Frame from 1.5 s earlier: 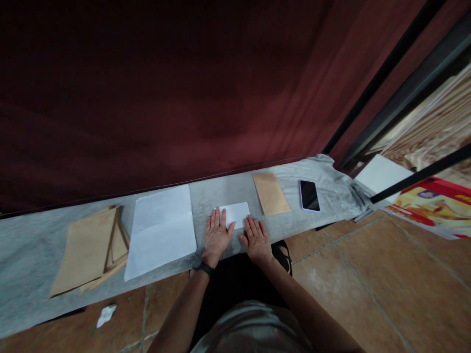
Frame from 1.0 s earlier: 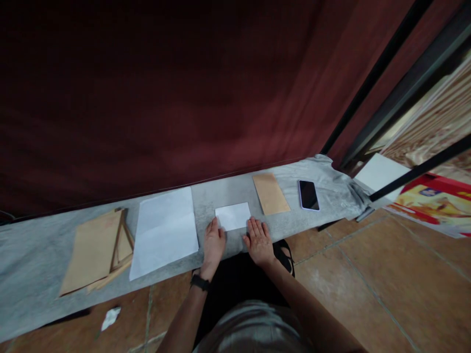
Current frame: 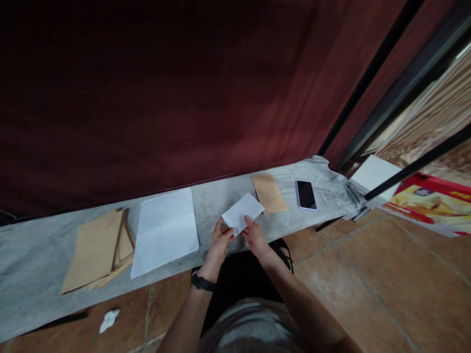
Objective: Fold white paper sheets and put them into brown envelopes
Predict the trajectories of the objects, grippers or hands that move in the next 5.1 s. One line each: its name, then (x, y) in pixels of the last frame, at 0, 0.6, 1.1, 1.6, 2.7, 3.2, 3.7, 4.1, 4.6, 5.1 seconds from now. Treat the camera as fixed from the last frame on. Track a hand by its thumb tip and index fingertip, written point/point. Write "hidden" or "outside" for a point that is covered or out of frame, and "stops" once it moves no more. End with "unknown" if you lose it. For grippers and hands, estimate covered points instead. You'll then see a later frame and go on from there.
folded white paper: (243, 214) (234, 216) stops
left hand: (234, 227)/(225, 218) (222, 227)/(217, 211) (243, 241)/(238, 225) (234, 244)/(225, 227) (233, 224)/(224, 212) (232, 224)/(225, 212) (233, 220)/(225, 210) (242, 222)/(234, 211) (232, 225)/(225, 212) (234, 225)/(227, 213)
right hand: (244, 216)/(239, 220) (241, 236)/(239, 223) (242, 237)/(239, 224) (243, 233)/(245, 218) (238, 220)/(237, 209) (236, 223)/(235, 212) (242, 219)/(243, 207) (242, 220)/(243, 208) (238, 223)/(238, 211) (237, 217)/(235, 206)

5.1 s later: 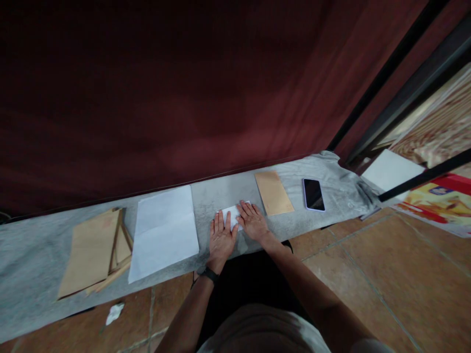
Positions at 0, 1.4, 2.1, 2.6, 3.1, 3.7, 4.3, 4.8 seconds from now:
left hand: (236, 227)/(229, 214) (243, 251)/(240, 233) (242, 254)/(235, 233) (238, 253)/(231, 235) (255, 229)/(250, 215) (236, 225)/(228, 211) stops
right hand: (239, 218)/(237, 206) (246, 237)/(245, 222) (251, 237)/(252, 221) (242, 243)/(240, 229) (247, 243)/(245, 229) (247, 232)/(246, 220) (244, 217)/(245, 205) (241, 227)/(241, 215)

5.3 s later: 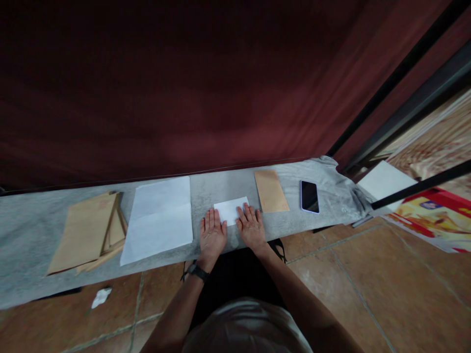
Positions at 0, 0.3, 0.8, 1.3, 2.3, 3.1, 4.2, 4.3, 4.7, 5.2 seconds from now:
right hand: (237, 221)/(238, 208) (237, 221)/(239, 208) (237, 221)/(238, 209) (233, 228)/(235, 212) (251, 219)/(251, 210) (241, 226)/(238, 215) (244, 231)/(243, 219) (244, 231)/(244, 218) (243, 231)/(243, 217) (238, 220)/(236, 209)

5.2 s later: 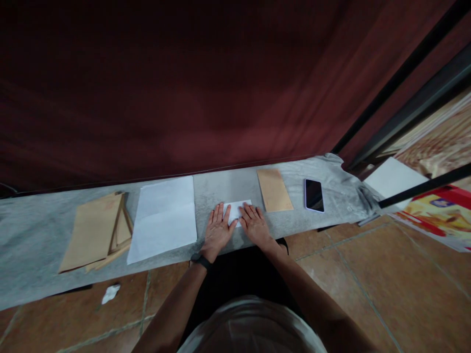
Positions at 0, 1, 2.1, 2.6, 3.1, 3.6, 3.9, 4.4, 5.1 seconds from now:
folded white paper: (235, 215) (235, 215) (232, 203) (224, 200) (232, 216) stops
left hand: (235, 221)/(229, 207) (234, 230)/(232, 215) (227, 215)/(231, 207) (229, 213)/(229, 211) (232, 222)/(228, 225) (230, 241)/(230, 228) (231, 242)/(227, 226) (231, 224)/(227, 211) (237, 222)/(236, 208)
right hand: (241, 220)/(240, 209) (242, 216)/(245, 203) (245, 213)/(239, 205) (235, 218)/(227, 213) (239, 232)/(236, 220) (238, 239)/(236, 223) (238, 240)/(237, 224) (239, 229)/(237, 218) (241, 219)/(241, 206)

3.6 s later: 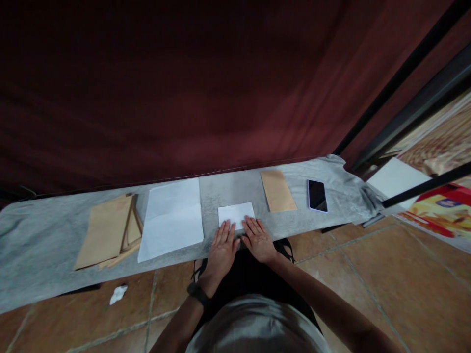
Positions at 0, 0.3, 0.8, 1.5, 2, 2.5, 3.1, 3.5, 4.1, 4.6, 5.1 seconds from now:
left hand: (236, 240)/(236, 227) (237, 241)/(233, 226) (237, 223)/(232, 211) (242, 221)/(241, 208) (236, 226)/(230, 211) (235, 227)/(230, 212) (232, 226)/(227, 211) (244, 232)/(242, 217) (236, 238)/(228, 221) (236, 238)/(228, 222) (241, 220)/(235, 208)
right hand: (244, 238)/(242, 223) (244, 239)/(242, 223) (245, 228)/(242, 218) (246, 219)/(246, 206) (246, 219)/(246, 206) (238, 220)/(238, 208) (244, 219)/(246, 206) (245, 219)/(248, 206) (245, 218)/(248, 205) (242, 236)/(241, 222) (245, 235)/(243, 222)

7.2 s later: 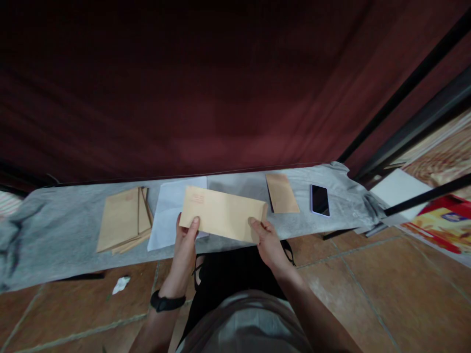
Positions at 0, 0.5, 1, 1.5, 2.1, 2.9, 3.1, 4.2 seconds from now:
brown envelope: (223, 215) (224, 226) (228, 231) (228, 244) (237, 258) (235, 278) (233, 277) (196, 245)
left hand: (197, 219)/(191, 212) (199, 228)/(195, 219) (204, 235)/(194, 224) (232, 260)/(238, 227) (243, 278)/(247, 238) (244, 301)/(253, 264) (245, 300)/(252, 263) (210, 252)/(204, 222)
right hand: (251, 220)/(245, 215) (251, 237)/(247, 233) (254, 234)/(251, 234) (255, 241)/(250, 241) (268, 266)/(265, 272) unknown

